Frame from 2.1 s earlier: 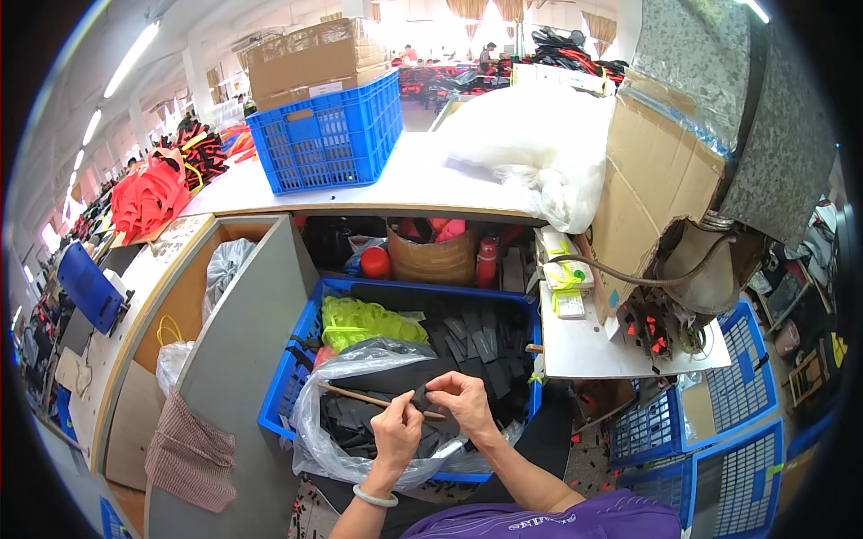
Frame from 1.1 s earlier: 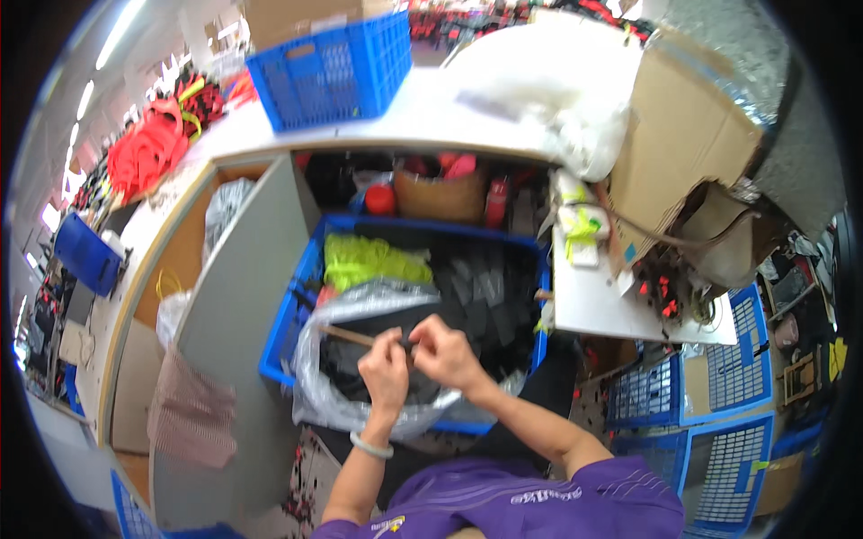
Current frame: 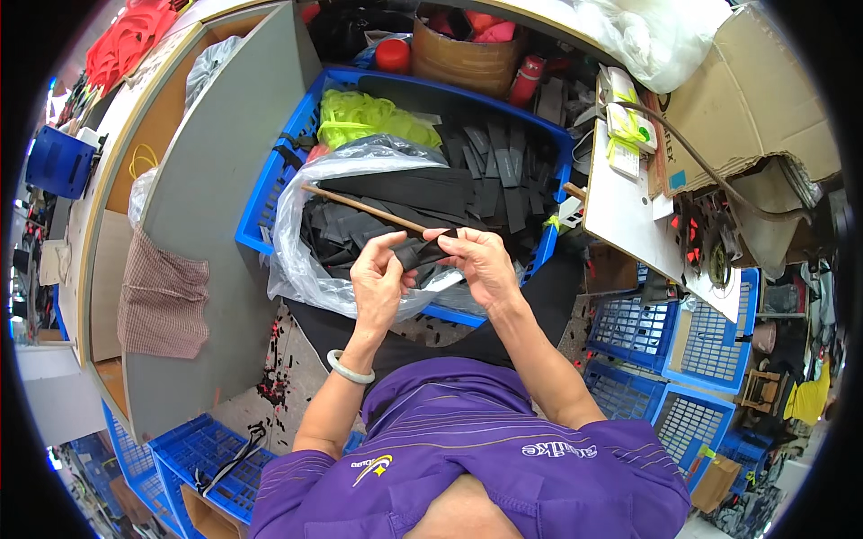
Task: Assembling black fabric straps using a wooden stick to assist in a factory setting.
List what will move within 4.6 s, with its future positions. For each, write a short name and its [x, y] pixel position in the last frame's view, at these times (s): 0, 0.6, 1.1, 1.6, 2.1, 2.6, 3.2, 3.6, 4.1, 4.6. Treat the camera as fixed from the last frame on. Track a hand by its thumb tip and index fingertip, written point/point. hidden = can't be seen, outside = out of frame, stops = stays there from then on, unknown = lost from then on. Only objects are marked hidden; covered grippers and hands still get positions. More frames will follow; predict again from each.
short black fabric sleeve: [419, 251] [399, 262] [390, 264] [399, 267] [380, 259] [383, 265] [385, 251] [364, 271] [367, 274] [341, 261]
left hand: [397, 254]/[408, 238] [363, 240]/[394, 231] [380, 248]/[394, 234] [376, 227]/[391, 244] [372, 233]/[384, 249] [379, 230]/[385, 247] [384, 224]/[385, 245] [353, 234]/[357, 259] [363, 240]/[364, 263] [331, 234]/[338, 251]
right hand: [445, 241]/[445, 249] [406, 273]/[399, 291] [394, 269]/[404, 317] [399, 284]/[408, 301] [389, 260]/[388, 277] [395, 284]/[401, 282] [397, 268]/[383, 256] [396, 305]/[375, 286] [382, 295]/[384, 294] [381, 275]/[379, 266]

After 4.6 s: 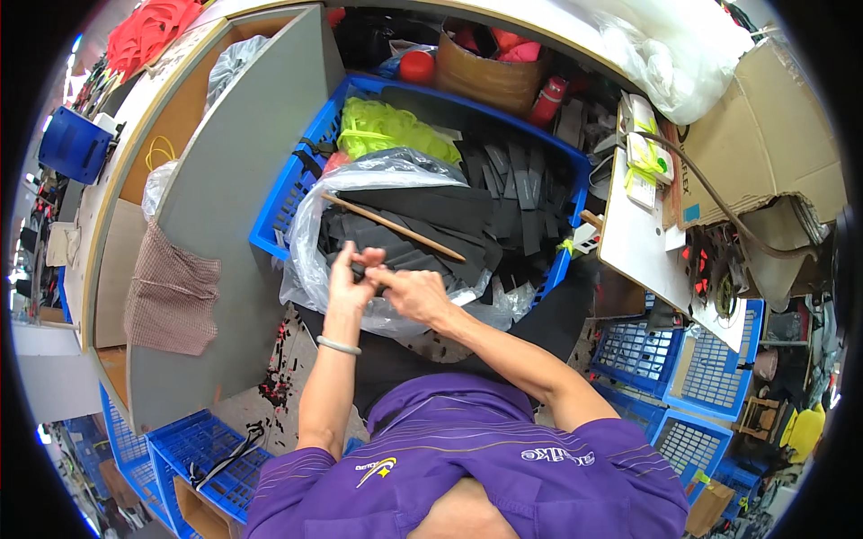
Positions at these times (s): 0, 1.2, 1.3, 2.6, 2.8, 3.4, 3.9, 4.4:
wooden stick: [395, 226] [398, 270] [406, 274] [361, 228] [358, 229] [356, 260] [394, 227] [407, 238]
short black fabric sleeve: [359, 271] [351, 246] [343, 242] [304, 207] [306, 195] [269, 212] [404, 273] [419, 292]
left hand: [351, 242]/[357, 261] [355, 209]/[367, 239] [332, 204]/[344, 233] [279, 212]/[348, 217] [293, 211]/[333, 195] [269, 219]/[290, 223] [394, 272]/[394, 289] [410, 275]/[414, 278]
right hand: [397, 288]/[396, 279] [472, 307]/[462, 292] [486, 315]/[475, 299] [429, 281]/[410, 271] [422, 289]/[401, 285] [434, 312]/[424, 304] [427, 251]/[418, 240] [439, 285]/[446, 291]

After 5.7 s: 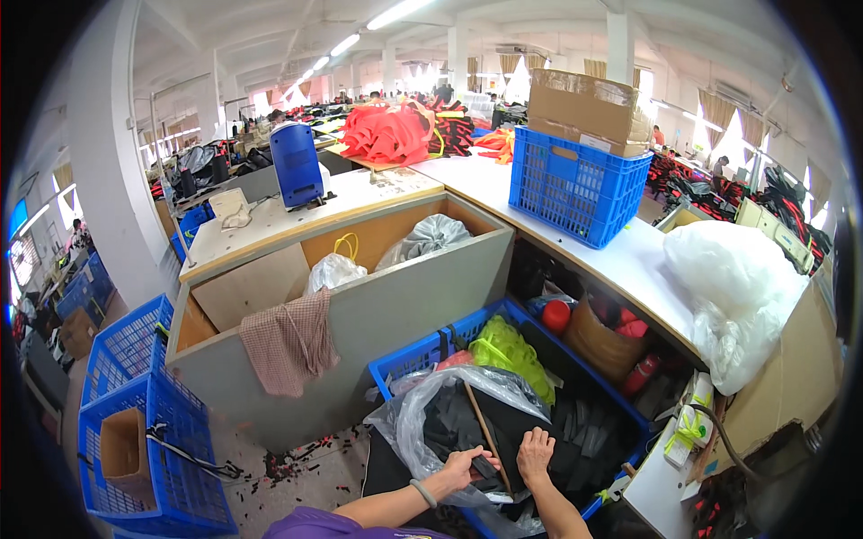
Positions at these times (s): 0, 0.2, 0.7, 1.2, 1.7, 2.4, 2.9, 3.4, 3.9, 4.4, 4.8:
short black fabric sleeve: [481, 466] [481, 465] [483, 481] [473, 481] [475, 483] [507, 491] [499, 506] [493, 481] [494, 482] [498, 476] [501, 472]
long black fabric strap: hidden hidden hidden hidden hidden [535, 506] [521, 509] [517, 494] [514, 493] [514, 506] [514, 503]
left hand: [482, 447]/[492, 455] [480, 447]/[491, 454] [481, 460]/[490, 467] [478, 465]/[484, 475] [480, 468]/[487, 477] [520, 477]/[527, 479] [517, 496]/[522, 498] [498, 460]/[504, 471] [500, 462]/[508, 471] [505, 452]/[505, 455] [508, 446]/[507, 448]
right hand: [527, 443]/[530, 440] [525, 444]/[528, 441] [525, 454]/[529, 446] [529, 446]/[532, 443] [529, 447]/[532, 443] [543, 536]/[552, 533] [512, 507]/[529, 503] [525, 502]/[529, 503] [521, 499]/[526, 500] [506, 497]/[509, 499] [502, 495]/[507, 491]

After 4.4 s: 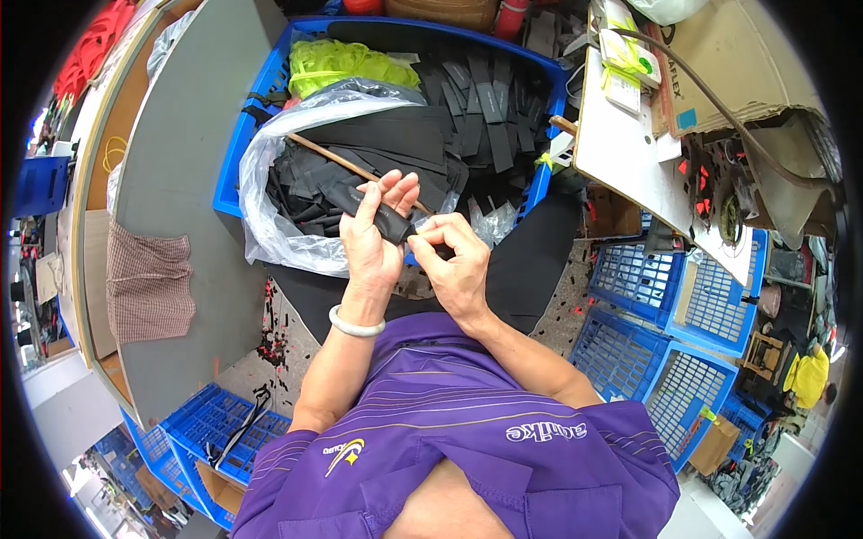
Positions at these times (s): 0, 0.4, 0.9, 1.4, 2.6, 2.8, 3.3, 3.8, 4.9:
short black fabric sleeve: [388, 221] [385, 215] [381, 217] [370, 216] [419, 212] [431, 231] [426, 185] [435, 158] hidden
long black fabric strap: [437, 248] [432, 245] [402, 241] [390, 241] [453, 183] [446, 176] [428, 220] [435, 168] hidden
left hand: [372, 186]/[377, 188] [366, 178]/[370, 180] [366, 180]/[372, 185] [358, 165]/[357, 172] [450, 213]/[450, 210] [464, 241]/[462, 256] [439, 188]/[465, 204] [448, 186]/[459, 198] [354, 231]/[350, 229]
right hand: [417, 244]/[423, 244] [408, 245]/[412, 236] [402, 241]/[399, 232] [385, 255]/[374, 213] [446, 210]/[440, 140] [457, 135]/[467, 161] [424, 166]/[440, 179] [437, 162]/[444, 166] [393, 204]/[395, 202]

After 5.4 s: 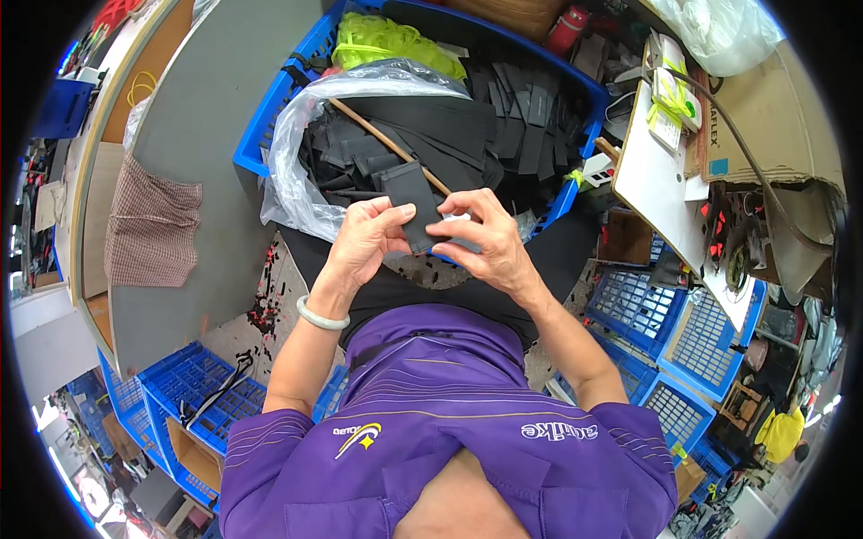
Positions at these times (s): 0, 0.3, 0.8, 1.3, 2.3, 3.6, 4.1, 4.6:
short black fabric sleeve: [411, 205] [413, 223] [437, 224] [495, 188] [512, 187] [536, 155] [559, 148] [559, 147]
left hand: [411, 207]/[419, 209] [410, 213]/[407, 223] [430, 201]/[435, 206] [491, 206]/[490, 162] [509, 188]/[510, 179] [534, 149]/[532, 159] [546, 137]/[550, 144] [544, 142]/[557, 152]
right hand: [442, 246]/[441, 223] [444, 258]/[429, 244] [473, 225]/[461, 205] [520, 198]/[526, 195] [522, 196]/[528, 194] [544, 161]/[546, 168] [564, 158]/[585, 154] [578, 152]/[578, 142]

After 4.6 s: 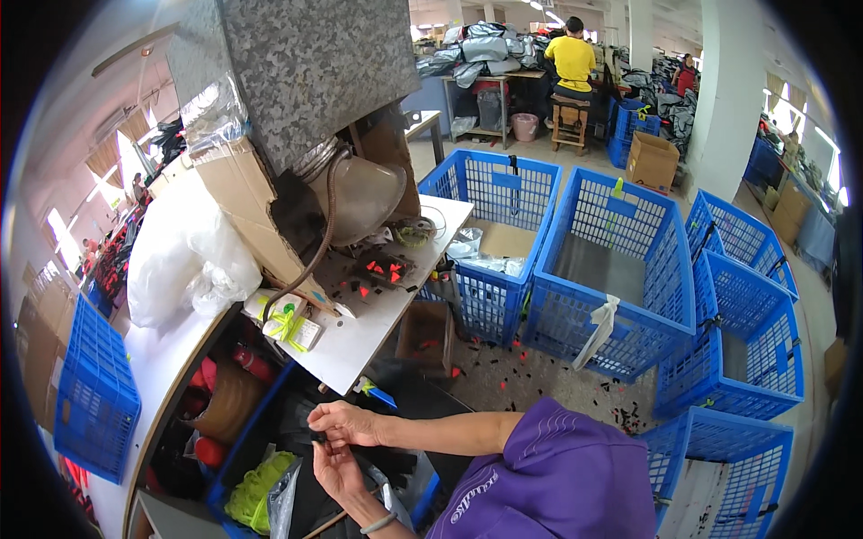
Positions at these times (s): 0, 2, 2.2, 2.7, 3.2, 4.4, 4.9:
short black fabric sleeve: [317, 435] [319, 485] [323, 491] [310, 495] [327, 496] [326, 502] [335, 514]
left hand: [315, 442]/[322, 434] [318, 494]/[312, 488] [320, 495]/[316, 491] [312, 505]/[309, 495] [331, 515]/[326, 501] [318, 515]/[311, 500] [310, 508]/[303, 498]
right hand: [316, 427]/[312, 421] [320, 474]/[307, 474] [325, 478]/[317, 476] [318, 488]/[307, 479] [320, 481]/[324, 474] [326, 486]/[325, 492] [340, 518]/[355, 516]

